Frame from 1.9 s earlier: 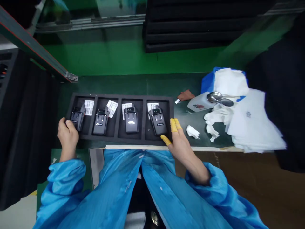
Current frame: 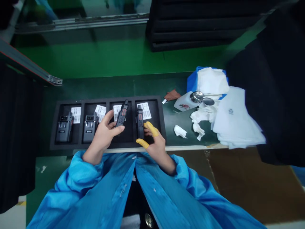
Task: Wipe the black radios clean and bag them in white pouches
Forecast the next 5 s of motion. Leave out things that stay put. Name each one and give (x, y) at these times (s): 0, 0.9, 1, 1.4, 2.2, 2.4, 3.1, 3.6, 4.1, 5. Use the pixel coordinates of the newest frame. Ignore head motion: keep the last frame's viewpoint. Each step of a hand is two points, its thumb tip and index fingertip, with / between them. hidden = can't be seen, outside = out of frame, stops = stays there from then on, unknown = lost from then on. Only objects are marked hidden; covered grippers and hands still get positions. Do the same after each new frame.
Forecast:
black radio: (64, 128) (64, 128) (64, 128) (64, 128) (64, 128) (64, 128) (64, 128) (65, 127) (72, 127) (55, 137)
black radio: (122, 115) (118, 122) (121, 124) (124, 129) (121, 124) (123, 119) (123, 105) stops
black radio: (140, 123) (143, 116) (148, 119) (146, 127) (156, 123) (154, 121) (144, 103) (145, 106) stops
left hand: (124, 125)/(115, 109) (129, 130)/(119, 116) (126, 128)/(116, 113) (127, 130)/(118, 117) (125, 142)/(111, 103) (129, 135)/(112, 101) (122, 107)/(118, 97) (76, 130)/(64, 121) (77, 133)/(65, 119) (74, 140)/(59, 125)
right hand: (137, 140)/(144, 122) (140, 124)/(143, 115) (143, 127)/(146, 116) (142, 132)/(144, 120) (156, 120)/(150, 120) (156, 117)/(151, 114) (147, 104)/(152, 93) (104, 135)/(104, 124) (87, 141)/(94, 126) (87, 131)/(93, 114)

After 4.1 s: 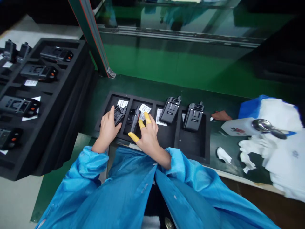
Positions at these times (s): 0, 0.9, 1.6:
black radio: (118, 115) (114, 120) (125, 120)
black radio: (134, 121) (137, 121) (159, 126)
left hand: (119, 122)/(114, 106) (129, 127)/(117, 110) (136, 129)/(124, 114)
right hand: (129, 132)/(136, 121) (133, 124)/(140, 109) (154, 130)/(155, 114)

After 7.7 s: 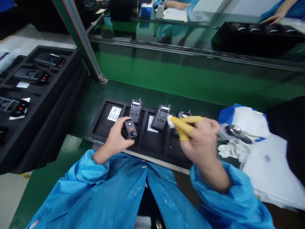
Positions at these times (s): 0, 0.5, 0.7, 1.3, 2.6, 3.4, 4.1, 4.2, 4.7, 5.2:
black radio: (129, 130) (131, 139) (132, 138) (129, 139) (125, 135) (115, 102) (113, 107) stops
black radio: (135, 111) (135, 111) (135, 111) (135, 111) (135, 111) (135, 111) (136, 124) (137, 132) (138, 140) (138, 140)
small white wipe: (170, 121) (131, 136) (132, 132) (129, 133) (131, 150) (153, 138) (156, 129) (151, 128) (139, 137) (139, 135)
left hand: (130, 136)/(131, 119) (132, 144)/(136, 130) (131, 143)/(135, 130) (131, 143)/(133, 132) (129, 140)/(130, 128) (130, 109)/(121, 95) (134, 133)/(139, 115) (134, 140)/(142, 124) (136, 144)/(143, 131) (136, 144)/(143, 133)
right hand: (182, 128)/(172, 121) (141, 137)/(135, 140) (140, 135)/(134, 138) (139, 135)/(126, 135) (140, 148)/(128, 146) (159, 142)/(153, 139) (160, 133)/(154, 129) (157, 131)/(149, 127) (150, 140)/(141, 141) (148, 139)/(136, 139)

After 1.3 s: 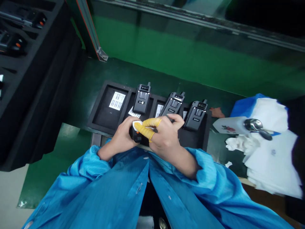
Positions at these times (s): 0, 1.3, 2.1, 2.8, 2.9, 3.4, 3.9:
black radio: (136, 132) (131, 126) (118, 86) (116, 92) stops
black radio: (142, 99) (142, 99) (142, 99) (144, 114) (145, 123) (146, 133) (146, 133)
small white wipe: (137, 125) (140, 146) (162, 130) (171, 121) (167, 120) (149, 130) (150, 129)
left hand: (139, 136)/(141, 124) (136, 133)/(137, 119) (136, 96)/(125, 77) (142, 125)/(149, 104) (142, 133)/(154, 115) (143, 137)/(154, 123) (144, 137)/(154, 125)
right hand: (150, 128)/(134, 128) (150, 143)/(138, 142) (168, 135)/(162, 131) (175, 126)/(169, 121) (173, 125)/(165, 119) (163, 135)/(151, 135) (161, 134)/(146, 133)

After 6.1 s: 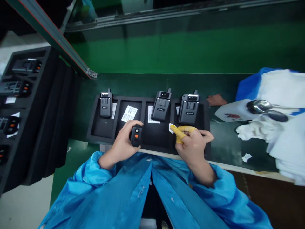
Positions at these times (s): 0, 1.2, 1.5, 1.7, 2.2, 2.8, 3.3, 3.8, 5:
black radio: (136, 135) (132, 105) stops
black radio: (161, 106) (160, 116) (161, 133) (160, 134) (160, 135) (161, 136) (164, 136) (165, 114) (163, 108)
black radio: (189, 109) (189, 109) (189, 109) (189, 109) (189, 109) (189, 109) (189, 109) (189, 109) (196, 121)
small white wipe: (171, 128) (185, 126) (165, 127) (162, 130) (163, 130) (174, 123) (178, 120) (189, 124) (230, 129)
left hand: (135, 141)/(142, 126) (158, 127)/(164, 103) (157, 139)/(169, 126) (157, 139)/(169, 126) (157, 140)/(169, 126) (155, 140)/(170, 127) (158, 143)/(167, 112) (169, 121)/(165, 100) (193, 134)/(202, 102)
right hand: (181, 138)/(176, 138) (191, 130)/(183, 126) (179, 134)/(164, 127) (175, 137)/(162, 137) (177, 134)/(163, 133) (187, 130)/(171, 128) (188, 124)/(176, 125) (203, 134)/(189, 126) (231, 136)/(227, 128)

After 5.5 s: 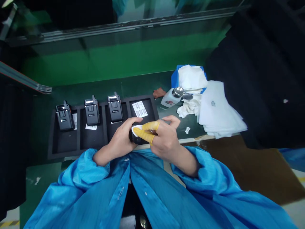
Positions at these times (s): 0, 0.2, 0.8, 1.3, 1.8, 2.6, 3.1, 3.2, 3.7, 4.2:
black radio: (115, 108) (115, 108) (115, 108) (115, 108) (115, 108) (115, 108) (115, 108) (115, 108) (117, 107) (143, 155)
black radio: (136, 135) (136, 132) (138, 134) (138, 132) (159, 146) (140, 110) (143, 103) stops
small white wipe: (136, 130) (147, 121) (137, 127) (142, 130) (165, 120) (170, 122) (173, 122) (172, 123) (160, 124) (159, 122)
left hand: (136, 139)/(142, 121) (136, 138)/(142, 121) (138, 138)/(143, 121) (137, 137)/(140, 123) (131, 148)/(148, 128) (143, 121)/(135, 109) (146, 116)/(140, 101) (137, 118)/(135, 105) (121, 115)/(105, 97) (124, 168)/(106, 135)
right hand: (150, 131)/(138, 134) (158, 125)/(144, 124) (151, 127)/(140, 130) (158, 131)/(141, 130) (174, 127)/(164, 122) (175, 126)/(168, 122) (177, 128)/(171, 123) (175, 128)/(171, 123) (164, 129)/(159, 124) (165, 127)/(158, 124)

